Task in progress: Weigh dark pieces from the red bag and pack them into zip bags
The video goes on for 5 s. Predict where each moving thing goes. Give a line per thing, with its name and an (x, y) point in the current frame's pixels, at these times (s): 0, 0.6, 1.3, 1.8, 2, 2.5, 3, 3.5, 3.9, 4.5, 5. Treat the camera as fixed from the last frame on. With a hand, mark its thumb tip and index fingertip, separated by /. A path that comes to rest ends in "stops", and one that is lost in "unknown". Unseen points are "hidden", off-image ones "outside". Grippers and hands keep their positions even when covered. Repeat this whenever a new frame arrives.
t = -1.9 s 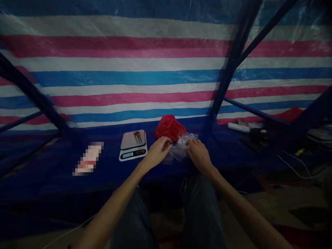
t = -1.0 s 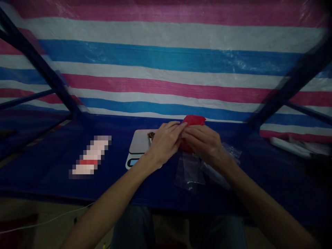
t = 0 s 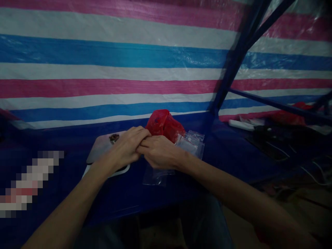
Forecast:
small clear zip bag: hidden (94, 118) (111, 132) (117, 133) (117, 134) (112, 132) (109, 133) (133, 138) (132, 138) (134, 133) (136, 140)
small clear plastic cup: (114, 140) (114, 140) (117, 129) (120, 127) (121, 126) (123, 116) (134, 143) hidden hidden hidden hidden
portion of dark pieces: (114, 138) (114, 138) (115, 130) (117, 128) (117, 131) (109, 130) (109, 139) (133, 145) (132, 143) (134, 139) (136, 147)
left hand: (139, 145)/(149, 141) (100, 113)/(101, 111) (114, 132)/(115, 129) (122, 135)/(124, 128) (125, 134)/(125, 129) (121, 126)/(118, 122) (117, 121)/(118, 124) (131, 126)/(131, 132) (127, 126)/(129, 129) (132, 120)/(133, 125) (135, 127)/(135, 133)
right hand: (143, 153)/(136, 152) (135, 124)/(129, 121) (111, 134)/(116, 126) (119, 132)/(112, 120) (123, 134)/(105, 120) (128, 118)/(117, 108) (134, 146)/(136, 142) (133, 126)/(135, 131) (136, 124)/(136, 131) (141, 122)/(142, 129) (134, 127)/(139, 134)

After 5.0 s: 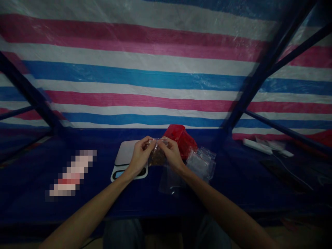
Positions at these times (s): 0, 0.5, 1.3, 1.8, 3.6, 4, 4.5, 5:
small clear zip bag: (157, 152) (156, 154) (106, 149) hidden hidden hidden hidden hidden
red plastic bag: (181, 140) (181, 140) (181, 140) (176, 144) hidden (176, 143) stops
portion of dark pieces: (157, 158) (156, 158) (106, 153) hidden hidden hidden hidden hidden
left hand: (157, 141)/(156, 145) (157, 144)/(156, 147) (105, 140)/(105, 136) (117, 133)/(121, 128) (117, 133)/(121, 134) stops
right hand: (157, 141)/(159, 147) (156, 144)/(158, 148) (186, 166)/(180, 160) (193, 150)/(185, 148) unknown

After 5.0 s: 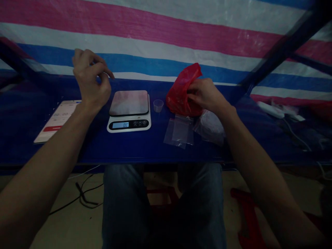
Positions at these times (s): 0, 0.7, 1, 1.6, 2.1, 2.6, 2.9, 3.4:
red plastic bag: (184, 93) (184, 91) (182, 92) (184, 92) (182, 78) stops
portion of dark pieces: hidden hidden hidden (196, 92) (176, 98) (158, 99) (156, 102) (155, 102)
right hand: (186, 95)/(183, 95) (188, 93)/(185, 91) (185, 95)/(180, 95) (198, 86)/(199, 84) (177, 99)/(176, 97) (159, 101)/(156, 100) (159, 105)/(157, 105) (161, 100)/(156, 102)

